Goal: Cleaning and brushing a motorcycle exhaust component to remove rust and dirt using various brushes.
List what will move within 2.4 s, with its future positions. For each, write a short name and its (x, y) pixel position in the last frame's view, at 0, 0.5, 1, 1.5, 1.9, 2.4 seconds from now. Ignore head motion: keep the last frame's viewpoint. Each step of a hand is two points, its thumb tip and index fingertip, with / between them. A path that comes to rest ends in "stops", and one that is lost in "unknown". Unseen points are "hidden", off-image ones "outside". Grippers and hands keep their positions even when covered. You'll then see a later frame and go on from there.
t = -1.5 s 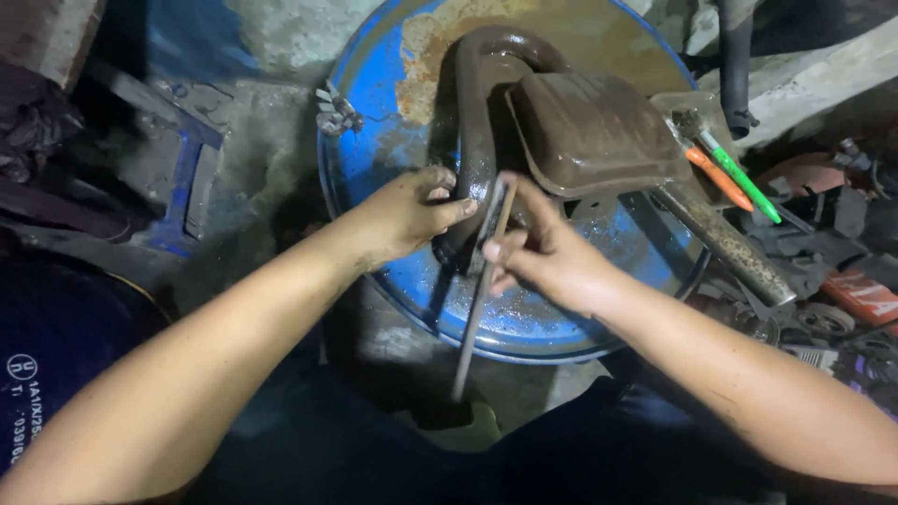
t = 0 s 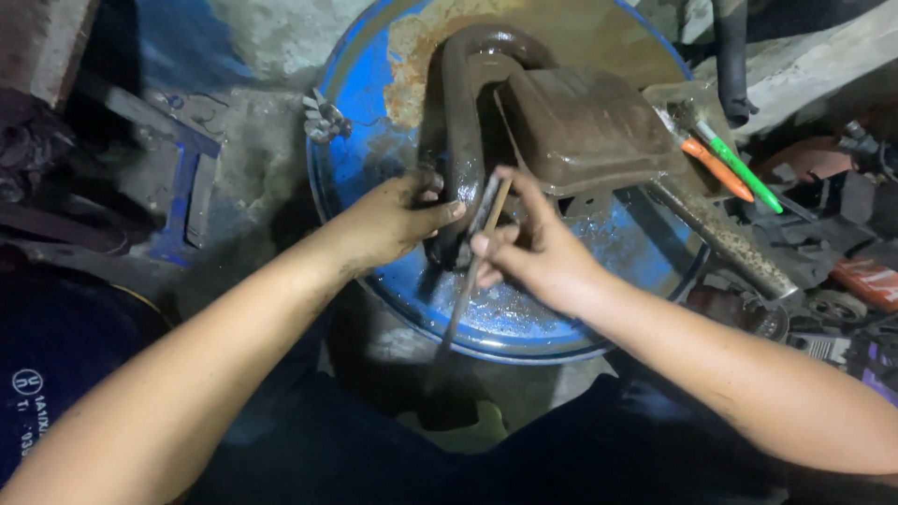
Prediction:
wooden-handled wire brush: (470, 274) (470, 274) (470, 302) (474, 313) (472, 321) (469, 314)
right hand: (474, 245)/(496, 172) (473, 242)/(492, 167) (469, 273)/(484, 197) (466, 287)/(485, 210) (462, 295)/(481, 222) (467, 276)/(483, 211)

